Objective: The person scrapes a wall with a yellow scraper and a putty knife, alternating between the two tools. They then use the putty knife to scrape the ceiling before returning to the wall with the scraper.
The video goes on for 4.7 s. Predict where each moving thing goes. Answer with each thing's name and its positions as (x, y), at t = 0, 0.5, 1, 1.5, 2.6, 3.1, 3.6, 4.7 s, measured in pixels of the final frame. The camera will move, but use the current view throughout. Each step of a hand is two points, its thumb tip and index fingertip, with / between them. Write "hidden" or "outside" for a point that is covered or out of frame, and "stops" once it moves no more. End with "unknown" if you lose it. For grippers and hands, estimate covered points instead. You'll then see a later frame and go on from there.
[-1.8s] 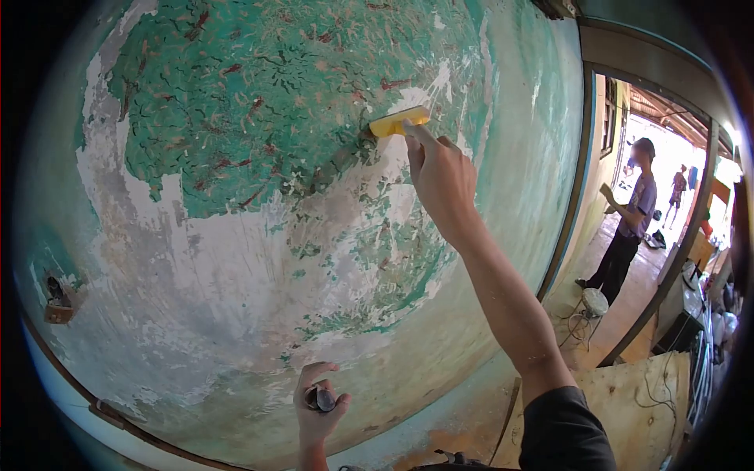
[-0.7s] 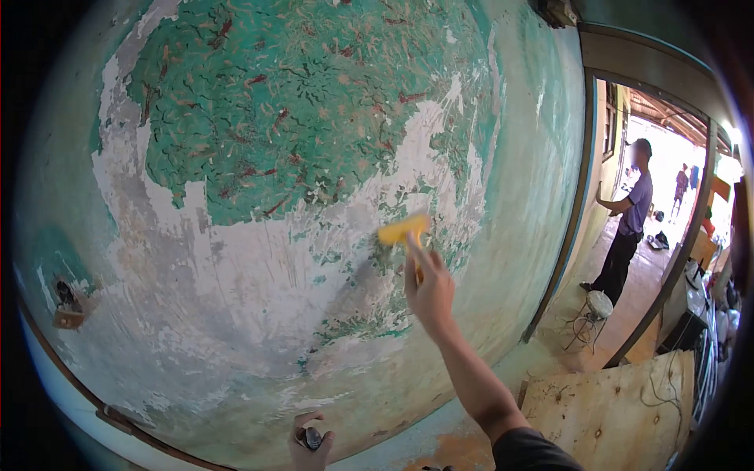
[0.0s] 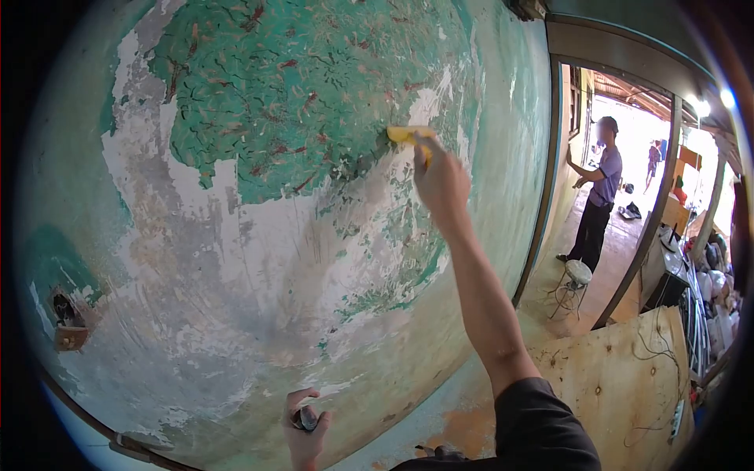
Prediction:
yellow scraper: (415, 138) (413, 95) (408, 159) (392, 203) (412, 170) (418, 146) (412, 145) (375, 221)
putty knife with black and gray handle: (306, 419) (311, 422) (312, 423) (312, 418) (324, 426) (322, 433) (248, 373) (304, 337)
left hand: (330, 414)/(315, 395) (333, 418)/(318, 398) (330, 418)/(318, 400) (331, 412)/(319, 394) (348, 424)/(333, 402) (345, 430)/(332, 409) (267, 362)/(229, 323) (312, 336)/(281, 294)
right hand: (420, 158)/(421, 143) (420, 110)/(422, 99) (413, 164)/(415, 149) (402, 212)/(402, 195) (418, 184)/(419, 169) (424, 164)/(426, 148) (417, 163)/(419, 148) (382, 228)/(383, 212)

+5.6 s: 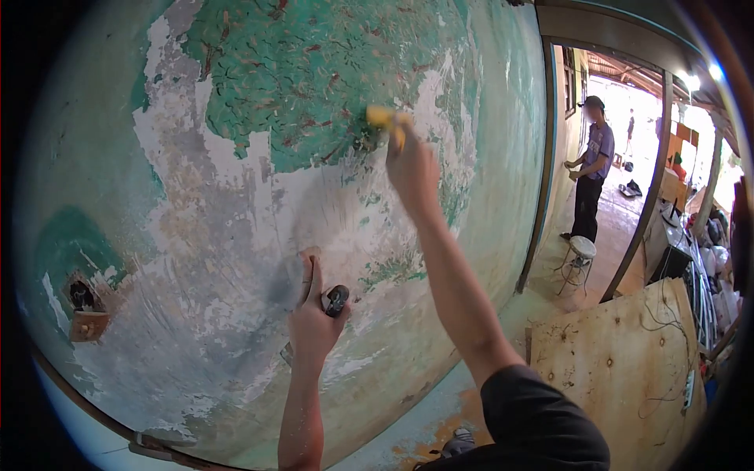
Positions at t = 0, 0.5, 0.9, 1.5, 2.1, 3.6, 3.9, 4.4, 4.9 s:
yellow scraper: (391, 121) (411, 116) (418, 112) (405, 119) (406, 119) (414, 115) (415, 93) (408, 27) (470, 352)
putty knife with black and gray handle: (336, 301) (333, 300) (336, 299) (342, 294) (341, 295) (358, 342) (369, 360) (373, 337) (439, 343)
left hand: (345, 304)/(313, 257) (345, 299)/(314, 258) (347, 296)/(315, 257) (353, 295)/(315, 255) (352, 294)/(313, 255) (377, 336)/(360, 307) (387, 357)/(374, 329) (391, 329)/(380, 317) (454, 339)/(443, 332)
right hand: (393, 148)/(396, 131) (416, 134)/(419, 121) (423, 124)/(426, 110) (416, 122)/(418, 109) (416, 117)/(418, 108) (423, 125)/(424, 113) (420, 109)/(420, 96) (416, 40)/(418, 30) (474, 354)/(475, 349)

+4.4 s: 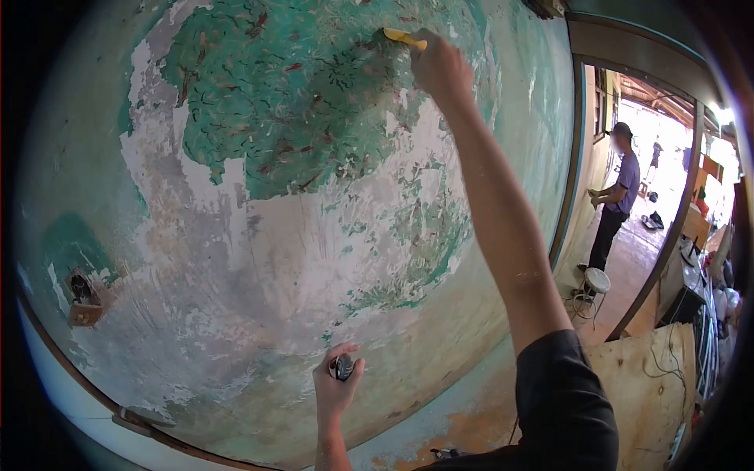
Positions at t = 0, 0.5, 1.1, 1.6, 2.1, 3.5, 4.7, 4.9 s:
yellow scraper: (405, 39) (456, 384) (479, 227) (470, 105) (459, 164) (451, 131) (436, 140) (431, 161)
putty knife with black and gray handle: (342, 366) (413, 380) (438, 406) (429, 397) (446, 389) (430, 380) (357, 281) (368, 292)
left hand: (361, 362)/(352, 347) (429, 378)/(419, 368) (456, 403)/(445, 396) (448, 392)/(437, 385) (462, 383)/(451, 376) (447, 375)/(436, 364) (371, 276)/(347, 234) (380, 285)/(356, 244)
right hand: (414, 55)/(417, 42) (459, 387)/(462, 382) (488, 245)/(491, 236) (472, 127)/(478, 120) (467, 175)/(468, 160) (456, 150)/(458, 137) (444, 154)/(452, 142) (441, 166)/(448, 156)

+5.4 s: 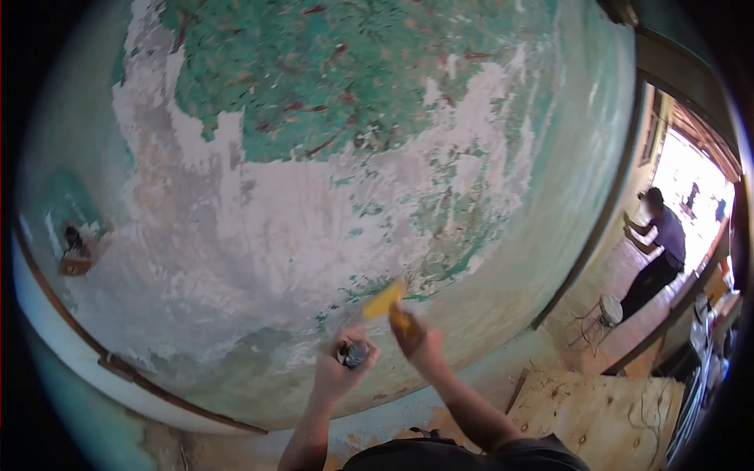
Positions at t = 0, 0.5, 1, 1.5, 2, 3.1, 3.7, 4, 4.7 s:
yellow scraper: (388, 303) (390, 377) (377, 350) (338, 257) (332, 254) (353, 258) (361, 254) (359, 247) (353, 241)
putty knife with black and gray handle: (352, 353) (361, 401) (374, 381) (346, 289) (331, 281) (345, 282) (356, 277) (353, 269) (348, 265)
left hand: (373, 351)/(366, 336) (378, 396)/(377, 396) (395, 376)/(387, 360) (369, 283)/(365, 281) (351, 271)/(347, 267) (364, 268)/(363, 269) (376, 258)/(369, 260) (375, 253)/(370, 258) (368, 243)/(364, 247)
right hand: (395, 327)/(401, 308) (402, 390)/(400, 383) (394, 367)/(384, 363) (360, 293)/(351, 292) (352, 284)/(338, 293) (371, 289)/(361, 283) (377, 282)/(367, 272) (376, 277)/(360, 269) (377, 266)/(355, 260)

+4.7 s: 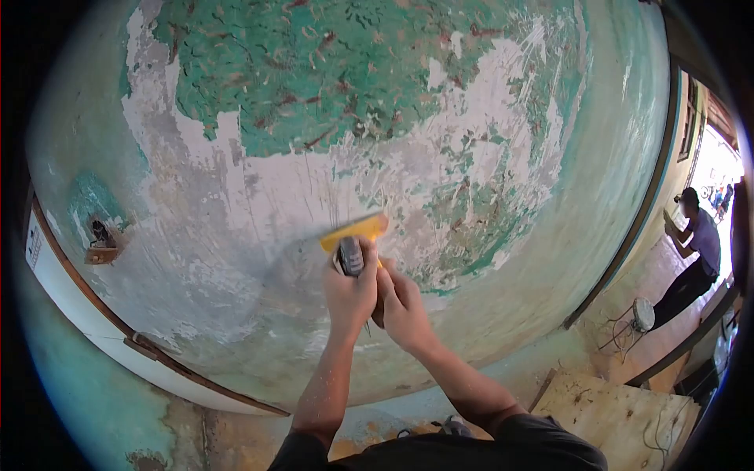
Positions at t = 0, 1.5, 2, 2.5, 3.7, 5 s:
yellow scraper: (357, 233) (350, 211) (343, 219) (337, 239) (318, 186) (327, 216)
putty knife with black and gray handle: (350, 258) (340, 233) (331, 241) (329, 261) (308, 205) (313, 235)
left hand: (371, 236)/(369, 240) (363, 231)/(360, 241) (356, 230)/(353, 238) (349, 237)/(346, 243) (335, 206)/(334, 213) (333, 217)/(336, 223)
right hand: (380, 261)/(360, 253) (372, 257)/(354, 253) (366, 256)/(351, 250) (357, 265)/(343, 255) (348, 235)/(329, 244) (347, 246)/(329, 258)

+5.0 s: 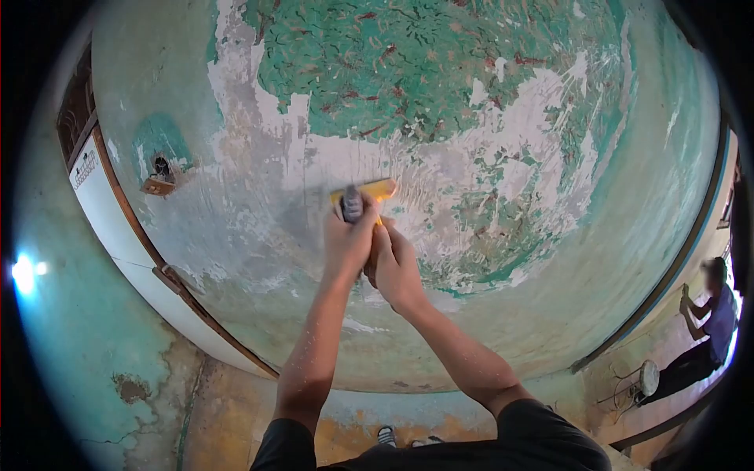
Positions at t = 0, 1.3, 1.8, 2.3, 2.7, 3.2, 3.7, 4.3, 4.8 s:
yellow scraper: (366, 194) (391, 160) (392, 164) (386, 170) (383, 132) (380, 134) (384, 155) (381, 147) (424, 402)
putty knife with black and gray handle: (351, 207) (372, 175) (370, 176) (362, 183) (354, 143) (350, 142) (357, 164) (353, 156) (373, 404)
left hand: (371, 196)/(373, 202) (394, 176)/(384, 173) (392, 178)/(382, 176) (385, 172)/(372, 170) (384, 149)/(370, 150) (379, 150)/(369, 155) (381, 151)/(365, 145) (382, 143)/(360, 138) (383, 404)/(377, 400)
right hand: (377, 222)/(360, 229) (398, 205)/(379, 206) (398, 205)/(383, 215) (392, 194)/(373, 197) (388, 177)/(368, 189) (386, 178)/(367, 189) (390, 179)/(373, 196) (389, 171)/(368, 183) (426, 404)/(427, 416)

